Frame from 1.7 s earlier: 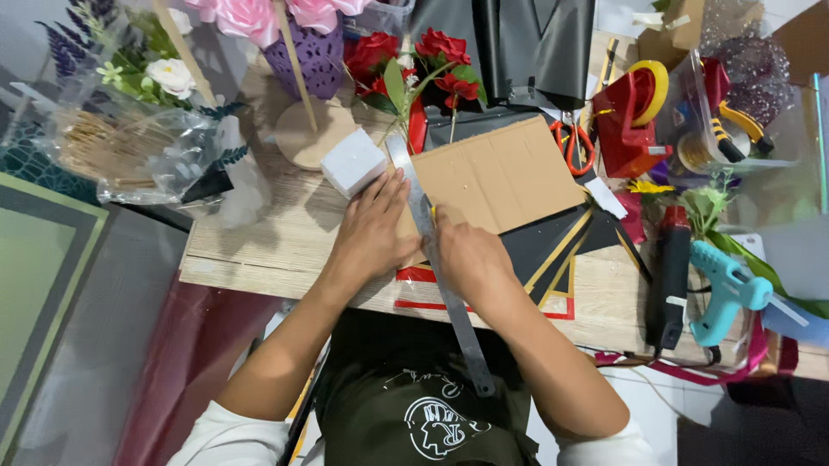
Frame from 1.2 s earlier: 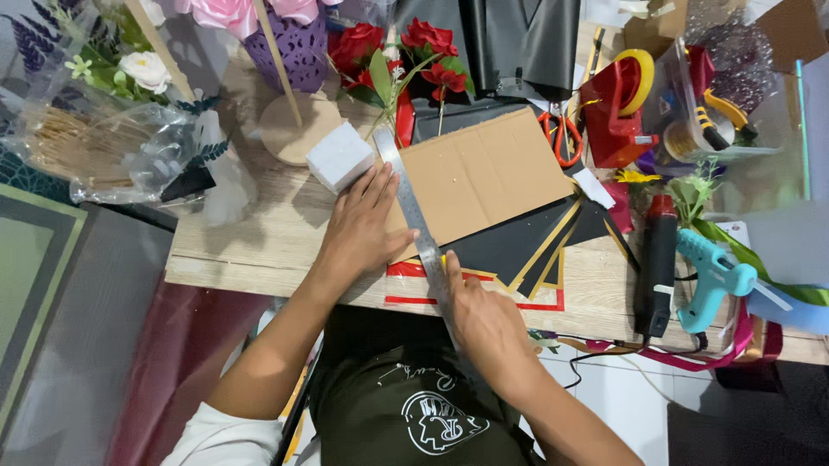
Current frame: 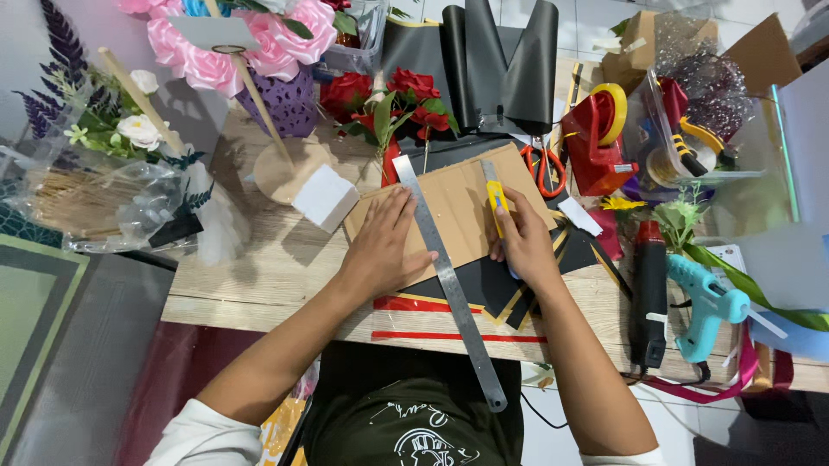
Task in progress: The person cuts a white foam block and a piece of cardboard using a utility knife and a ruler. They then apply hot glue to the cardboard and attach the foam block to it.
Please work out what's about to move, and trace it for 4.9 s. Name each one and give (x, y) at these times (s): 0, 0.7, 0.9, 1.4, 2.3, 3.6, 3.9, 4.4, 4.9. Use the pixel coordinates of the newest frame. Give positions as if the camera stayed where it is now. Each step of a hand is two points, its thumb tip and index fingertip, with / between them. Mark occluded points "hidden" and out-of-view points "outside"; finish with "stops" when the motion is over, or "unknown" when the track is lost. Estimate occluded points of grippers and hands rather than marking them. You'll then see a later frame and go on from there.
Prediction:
steel ruler: (449, 282) (449, 279) (449, 280) (448, 282) (448, 290) (424, 286) (448, 280) (470, 275) (474, 277)
yellow utility knife: (499, 203) (497, 202) (485, 203) (430, 197) (451, 262) (511, 207) (505, 210) (509, 213) (515, 212)
left hand: (437, 256)/(414, 200) (439, 254)/(414, 200) (438, 257)/(414, 200) (432, 258)/(415, 199) (441, 266)/(421, 210) (416, 255)/(405, 198) (440, 252)/(427, 195) (463, 250)/(451, 190) (470, 255)/(456, 193)
right hand: (501, 209)/(498, 189) (499, 209)/(497, 187) (483, 214)/(487, 192) (442, 243)/(443, 196) (478, 296)/(465, 257) (509, 222)/(509, 197) (508, 214)/(503, 197) (514, 210)/(505, 195) (518, 209)/(512, 195)

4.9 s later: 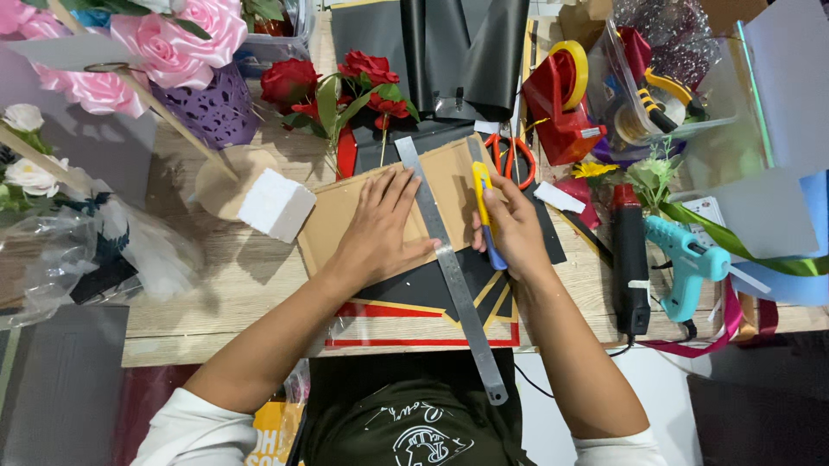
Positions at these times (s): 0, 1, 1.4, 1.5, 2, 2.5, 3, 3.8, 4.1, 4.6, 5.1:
brown cardboard sheet: (399, 212) (404, 214) (408, 215) (409, 218) (412, 218) (411, 218) (396, 215) (391, 224) (381, 236) (375, 228) (374, 229)
steel ruler: (449, 268) (452, 269) (452, 271) (454, 273) (453, 273) (454, 275) (442, 269) (478, 282) (476, 296) (462, 288) (467, 280)
yellow utility knife: (483, 194) (433, 180) (448, 219) (450, 224) (465, 262) (472, 283) (501, 204) (525, 182) (510, 174) (490, 187) (497, 190)
left hand: (442, 247)/(419, 181) (438, 246)/(418, 181) (440, 249)/(421, 185) (443, 252)/(422, 188) (446, 253)/(422, 188) (445, 251)/(422, 188) (430, 245)/(410, 180) (469, 259)/(443, 191) (462, 273)/(436, 207) (459, 253)/(438, 190) (453, 243)/(433, 188)
right hand: (486, 191)/(479, 176) (441, 209)/(444, 179) (462, 251)/(461, 217) (469, 254)/(463, 221) (483, 303)/(479, 259) (493, 326)/(486, 280) (495, 219)/(500, 187) (513, 192)/(523, 173) (499, 188)/(502, 158) (476, 202)/(485, 179) (489, 202)/(492, 187)

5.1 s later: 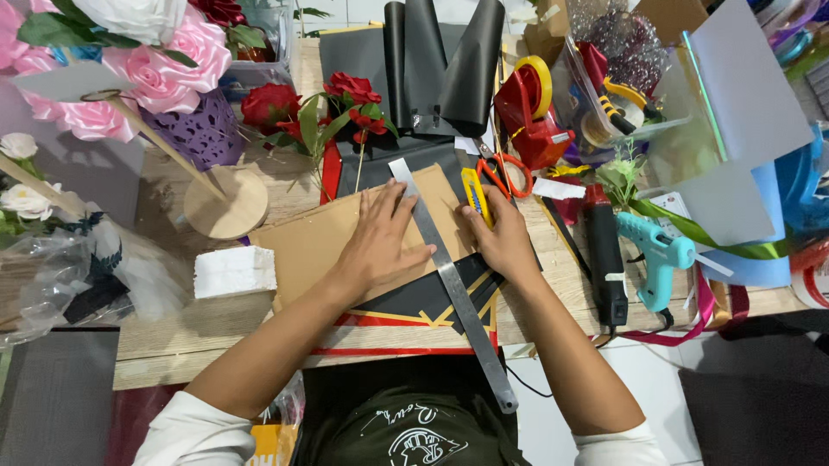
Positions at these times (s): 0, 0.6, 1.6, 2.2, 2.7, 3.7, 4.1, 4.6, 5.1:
brown cardboard sheet: (360, 239) (358, 241) (354, 241) (359, 240) (358, 235) (377, 262) (388, 242) (415, 155) (375, 116)
steel ruler: (452, 283) (452, 289) (398, 278) (407, 293) (405, 333) (431, 171) (372, 126) stops
yellow utility knife: (475, 195) (461, 194) (432, 235) (467, 301) (501, 254) hidden hidden (480, 278) (480, 278)
left hand: (437, 248)/(415, 197) (436, 253)/(412, 195) (430, 254)/(412, 197) (434, 252)/(410, 197) (429, 246)/(409, 190) (372, 242)/(369, 202) (360, 192)/(360, 182) (345, 156)/(290, 123) (324, 149)/(309, 166)
right hand: (468, 208)/(471, 193) (470, 211)/(465, 183) (450, 259)/(440, 226) (476, 333)/(464, 280) (519, 283)/(517, 234) (510, 189)/(507, 179) (458, 180)/(457, 190) (533, 116)/(511, 118) (485, 135)/(484, 152)

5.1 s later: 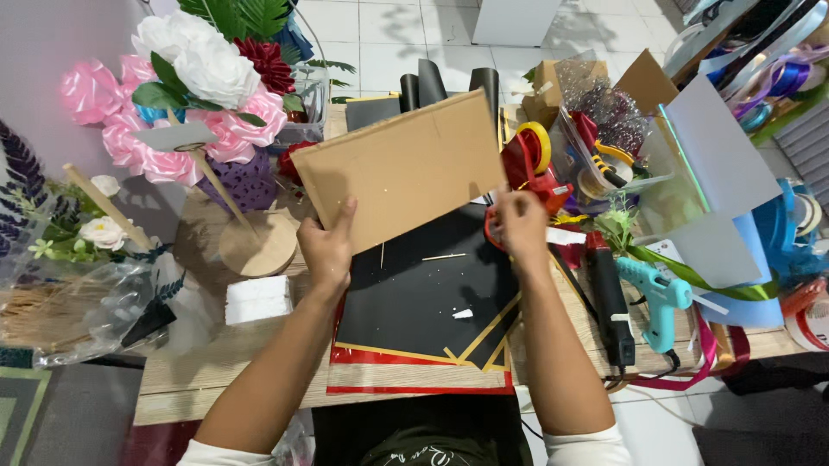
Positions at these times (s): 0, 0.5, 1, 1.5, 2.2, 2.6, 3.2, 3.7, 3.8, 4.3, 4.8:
brown cardboard sheet: (402, 168) (432, 167) (426, 179) (440, 163) (422, 186) (405, 200) (412, 215) (392, 174) (392, 187) (416, 196) (401, 204)
left hand: (357, 195)/(341, 210) (371, 196)/(361, 205) (377, 199)/(374, 201) (378, 206)/(349, 196) (402, 238)/(357, 193) (401, 241)/(378, 201) (409, 249)/(370, 206) (433, 249)/(346, 175) (427, 251)/(335, 181) (402, 246)/(374, 193) (394, 235)/(342, 177)
right hand: (498, 186)/(497, 200) (513, 177)/(488, 183) (480, 203)/(467, 212) (464, 199)/(469, 194) (501, 188)/(485, 199) (470, 206)/(451, 200) (478, 200)/(461, 225) (446, 218)/(441, 245) (430, 226)/(431, 258) (479, 192)/(513, 163) (450, 220)/(458, 225)

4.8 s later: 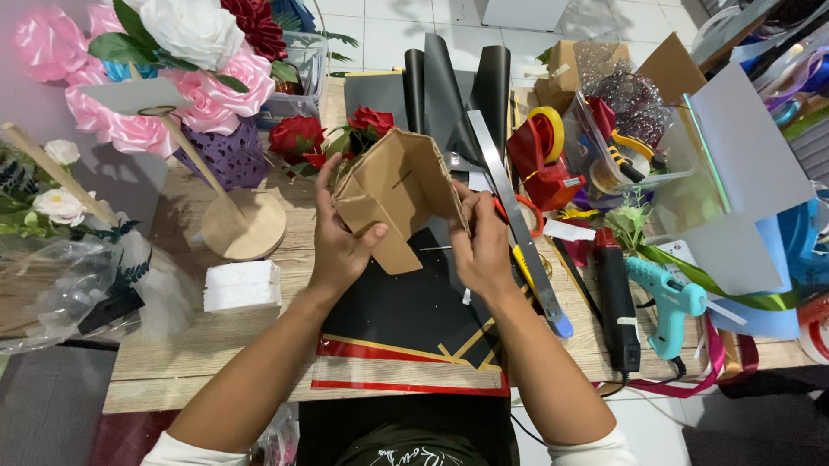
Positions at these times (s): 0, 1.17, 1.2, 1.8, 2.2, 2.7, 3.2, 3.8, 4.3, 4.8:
brown cardboard sheet: (399, 192) (434, 181) (434, 182) (430, 186) (470, 207) (470, 215) (470, 198) (468, 210) (477, 210) (475, 204)
turquoise hot glue gun: (668, 299) (668, 299) (668, 299) (668, 299) (668, 299) (696, 294) (489, 218) (507, 208) (592, 207) (626, 204)
left hand: (390, 225)/(336, 158) (414, 230)/(365, 169) (410, 224)/(361, 166) (361, 218)/(362, 198) (379, 258)/(386, 247) (396, 260)/(391, 259) (409, 226)/(408, 230) (416, 227)/(414, 234) (412, 228)/(415, 228) (412, 224)/(410, 225)
right hand: (453, 211)/(461, 218) (492, 189)/(495, 196) (497, 186)/(499, 194) (522, 170)/(529, 175) (688, 264)/(676, 289) (658, 306)/(683, 301) (470, 230)/(487, 235) (482, 210)/(508, 214) (562, 213)/(583, 216) (585, 218)/(609, 218)

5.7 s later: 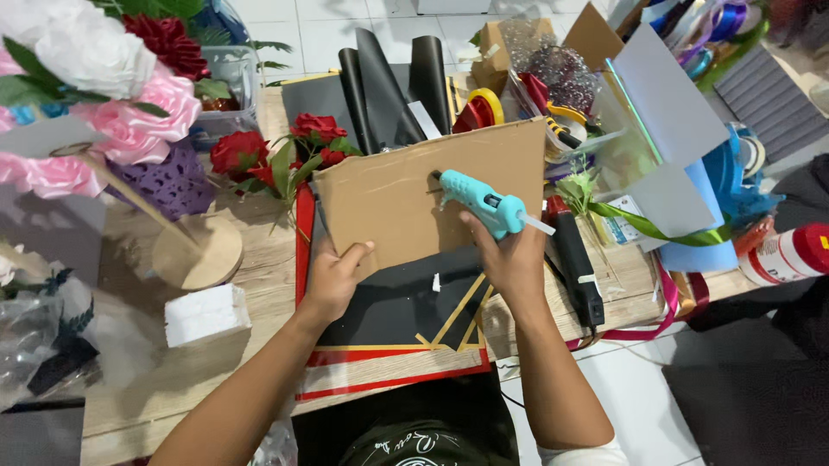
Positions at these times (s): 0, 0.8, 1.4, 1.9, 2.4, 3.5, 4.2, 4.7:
brown cardboard sheet: (430, 194) (433, 194) (410, 187) (380, 208) (383, 263) (358, 265) stops
white foam block: (206, 315) (206, 315) (206, 315) (206, 315) (206, 315) (466, 228) (458, 226) (470, 225)
turquoise hot glue gun: (482, 203) (637, 205) (626, 262) (621, 267) stops
left hand: (376, 232)/(371, 226) (364, 237)/(361, 230) (350, 235)/(336, 216) (314, 261)/(321, 246) (313, 316)/(319, 319) (284, 307)/(280, 306) (286, 314)/(282, 313) (287, 322)/(272, 354)
right hand: (473, 208)/(494, 219) (590, 207)/(608, 207) (592, 259)/(622, 255) (540, 270)/(544, 273) (232, 333)/(221, 299) (492, 253)/(493, 216) (483, 249)/(482, 212) (486, 238)/(479, 195)

